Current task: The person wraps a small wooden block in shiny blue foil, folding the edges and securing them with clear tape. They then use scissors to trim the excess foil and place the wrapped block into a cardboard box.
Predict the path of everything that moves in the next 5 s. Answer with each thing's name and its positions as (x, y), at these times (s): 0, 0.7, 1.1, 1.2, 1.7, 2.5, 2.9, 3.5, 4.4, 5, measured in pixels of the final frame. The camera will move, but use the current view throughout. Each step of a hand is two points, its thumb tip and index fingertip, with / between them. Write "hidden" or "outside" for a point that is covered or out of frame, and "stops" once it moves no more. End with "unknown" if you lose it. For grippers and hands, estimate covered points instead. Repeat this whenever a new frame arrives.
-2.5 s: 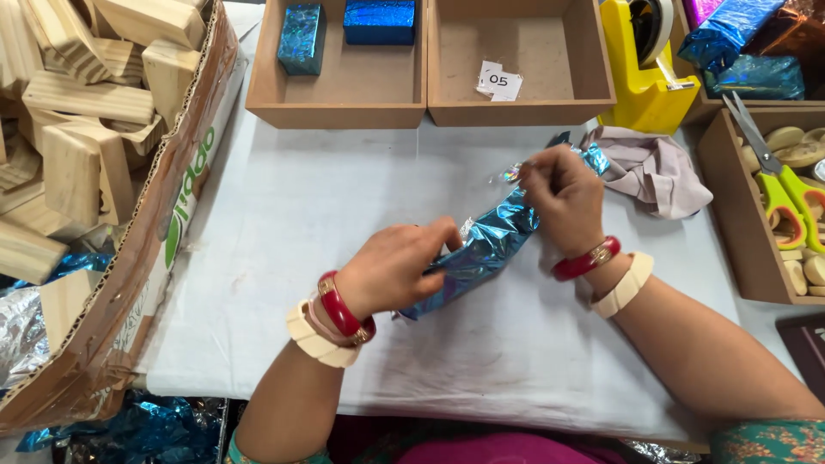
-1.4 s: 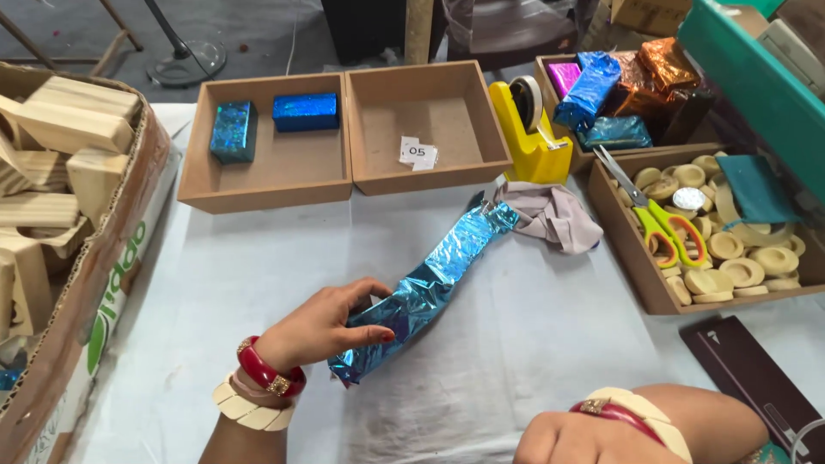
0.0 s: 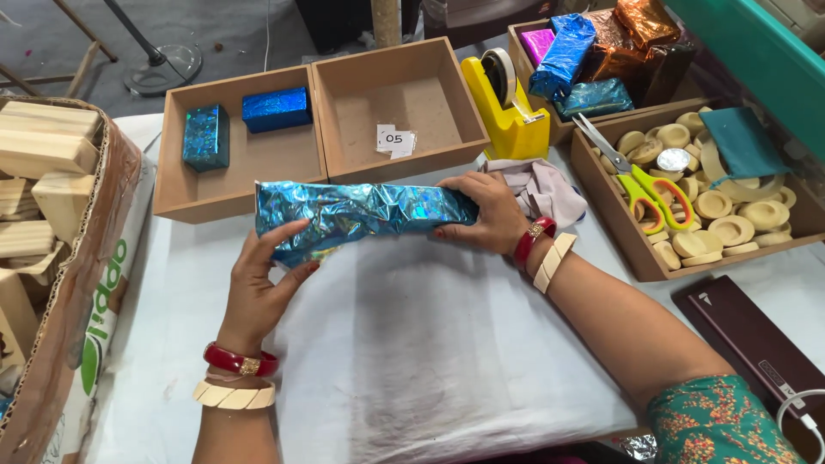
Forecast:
block wrapped in light blue foil: (374, 210) (371, 224) (359, 236) (364, 244) (392, 249) (371, 248) (380, 250) (401, 253) (381, 248) (398, 241)
left hand: (313, 261)/(296, 216) (268, 246)/(279, 228) (243, 238)/(247, 243) (225, 239)/(227, 241) (404, 288)/(375, 218) (286, 240)/(268, 261) (281, 245)/(260, 251) (408, 289)/(375, 230) (377, 298)/(362, 226) (397, 282)/(392, 234)
right hand: (438, 237)/(441, 189) (442, 249)/(437, 202) (434, 258)/(427, 211) (431, 261)/(423, 215) (434, 265)/(422, 219) (444, 250)/(431, 207) (442, 256)/(429, 212) (437, 263)/(419, 215) (474, 216)/(459, 194) (467, 232)/(458, 218)

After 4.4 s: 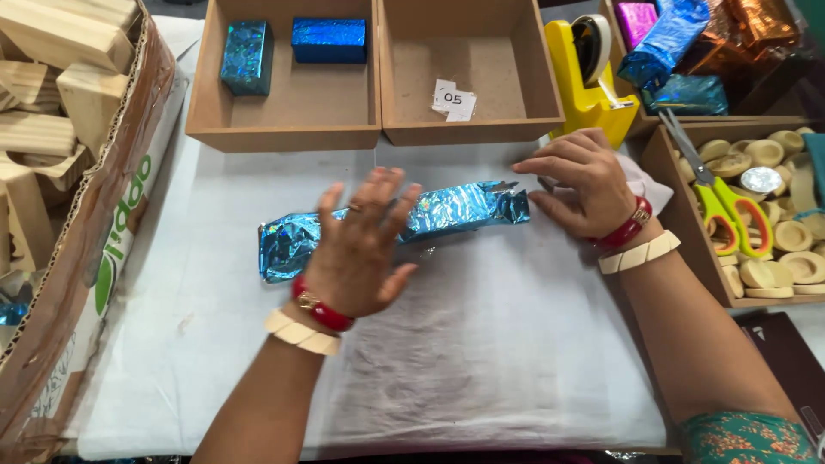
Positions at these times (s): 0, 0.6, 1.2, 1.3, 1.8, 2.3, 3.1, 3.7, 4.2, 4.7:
block wrapped in light blue foil: (425, 215) (439, 211) (444, 209) (444, 209) (444, 216) (440, 219) (407, 212) (389, 212) (387, 217) (403, 211)
pale pink cloth: (644, 187) (644, 187) (644, 187) (644, 187) (644, 187) (644, 187) (570, 177) (522, 148) (531, 153) (531, 153)
small blue-handled scissors: hidden hidden hidden hidden hidden hidden hidden hidden (626, 206) (567, 263)
left hand: (409, 266)/(411, 188) (429, 253)/(435, 202) (427, 254)/(435, 202) (427, 253)/(434, 202) (420, 250)/(434, 215) (429, 255)/(431, 215) (371, 193)/(390, 216) (383, 231)/(342, 222) (358, 254)/(338, 227) (391, 262)/(354, 202)
right hand: (530, 198)/(519, 172) (514, 214)/(507, 197) (501, 209)/(498, 198) (501, 209)/(500, 199) (490, 194)/(487, 180) (492, 205)/(487, 197) (575, 204)/(578, 149) (542, 190)/(550, 135) (634, 223)/(626, 194) (593, 276)/(572, 249)

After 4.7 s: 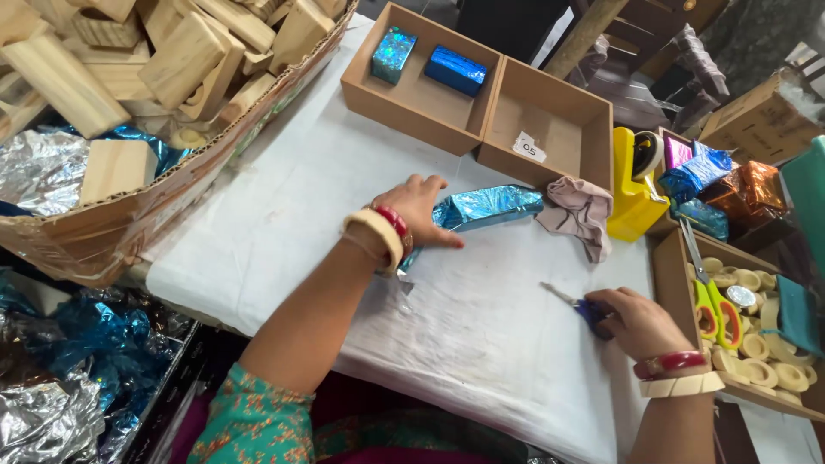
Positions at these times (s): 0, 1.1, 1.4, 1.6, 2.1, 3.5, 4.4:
block wrapped in light blue foil: (477, 208) (446, 218) (451, 221) (462, 218) (463, 208) (447, 198) (450, 200)
small blue-handled scissors: (583, 307) (481, 313) (460, 290) (461, 281) (456, 278) (436, 269) (434, 263)
left hand: (453, 243)/(438, 188) (421, 245)/(381, 244) (413, 238)/(386, 248) (402, 240)/(398, 247) (409, 247)/(396, 250) (406, 244)/(410, 245) (405, 247)/(412, 246)
right hand: (602, 323)/(589, 296) (514, 321)/(467, 326) (488, 292)/(451, 312) (486, 282)/(452, 303) (474, 286)/(452, 299) (460, 286)/(437, 293) (448, 289)/(436, 292)

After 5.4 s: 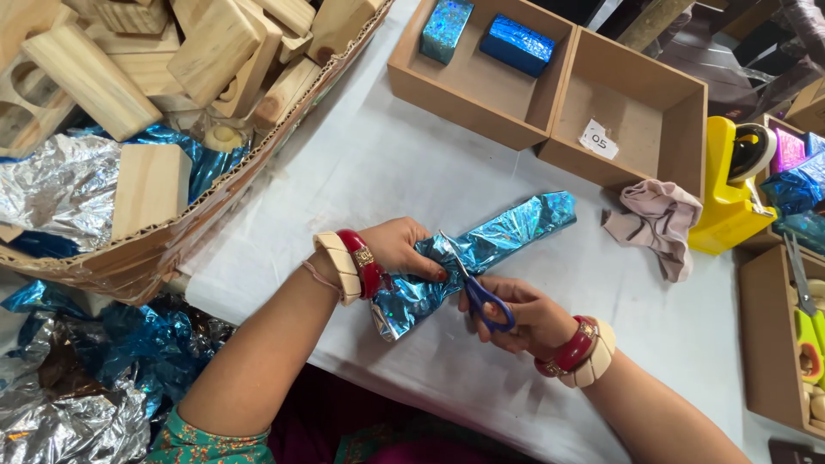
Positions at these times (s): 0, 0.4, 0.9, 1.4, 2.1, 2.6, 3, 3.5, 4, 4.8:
block wrapped in light blue foil: (507, 231) (532, 228) (572, 262) (572, 262) (564, 259) (631, 202) (674, 234) (695, 253) (663, 248) (710, 250)
small blue-handled scissors: (472, 284) (488, 275) (495, 283) (431, 252) (425, 219) stops
blue foil offcut: hidden (411, 296) (404, 220) (381, 243) stops
left hand: (441, 276)/(451, 271) (437, 282)/(441, 278) (390, 172)/(363, 157) (334, 158)/(326, 145) (319, 160)/(326, 150) (513, 221)/(484, 188) (565, 233)/(556, 193) (579, 244)/(580, 206) (558, 227)/(549, 208) (572, 229)/(570, 221)
right hand: (488, 304)/(466, 306) (500, 301)/(474, 291) (494, 311)/(502, 295) (442, 246)/(432, 238) (550, 272)/(536, 228) (539, 251)/(573, 208) (602, 246)/(601, 208) (592, 240)/(596, 229) (577, 240)/(590, 230) (587, 244)/(618, 234)

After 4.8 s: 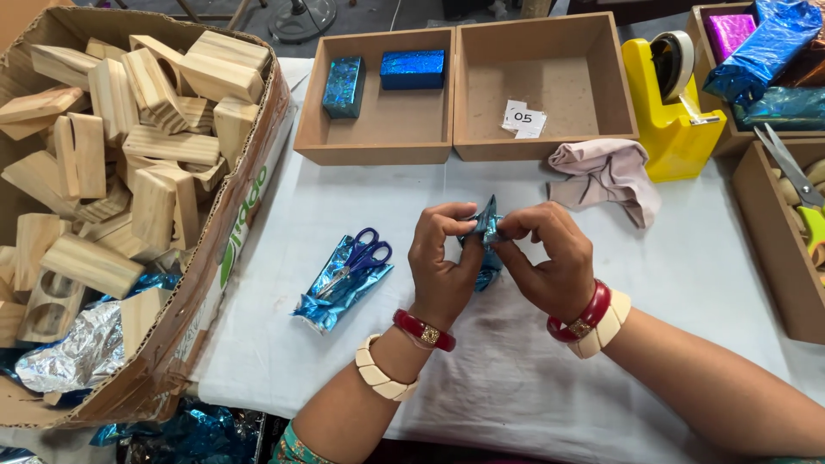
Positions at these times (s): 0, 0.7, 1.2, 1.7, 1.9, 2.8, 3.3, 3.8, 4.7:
block wrapped in light blue foil: (486, 245) (482, 240) (492, 243) (492, 244) (489, 241) (495, 241) (493, 246) (508, 229) (502, 236)
left hand: (479, 229)/(469, 225) (481, 226)/(483, 220) (504, 252)/(482, 206) (504, 247)/(460, 219) (500, 242)/(462, 216) (504, 244)/(480, 219) (507, 249)/(470, 221) (513, 251)/(478, 221) (508, 247)/(483, 216)
right hand: (496, 239)/(509, 222) (520, 222)/(525, 189) (532, 209)/(506, 203) (537, 221)/(546, 201) (525, 240)/(526, 223) (546, 221)/(553, 180) (531, 240)/(528, 224) (550, 213)/(560, 152) (558, 222)/(537, 206)

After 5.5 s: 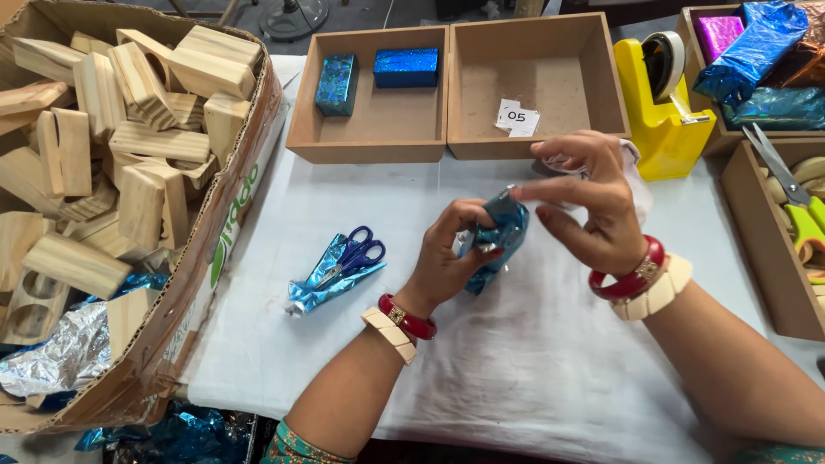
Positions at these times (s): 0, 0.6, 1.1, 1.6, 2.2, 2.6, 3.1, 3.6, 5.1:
block wrapped in light blue foil: (498, 236) (489, 268) (466, 244) (468, 243) (477, 250) (479, 246) (487, 244) stops
left hand: (499, 246)/(487, 221) (483, 244)/(502, 222) (450, 217)/(455, 200) (457, 221)/(458, 210) (477, 235)/(471, 204) (476, 234)/(462, 216) (483, 241)/(463, 200) (481, 233)/(455, 188) (485, 232)/(472, 211)
right hand: (539, 219)/(521, 201) (526, 252)/(536, 240) (500, 247)/(500, 223) (478, 264)/(479, 223) (496, 256)/(487, 220) (482, 245)/(488, 224) (501, 234)/(517, 192) (493, 236)/(495, 208) (499, 237)/(493, 204)

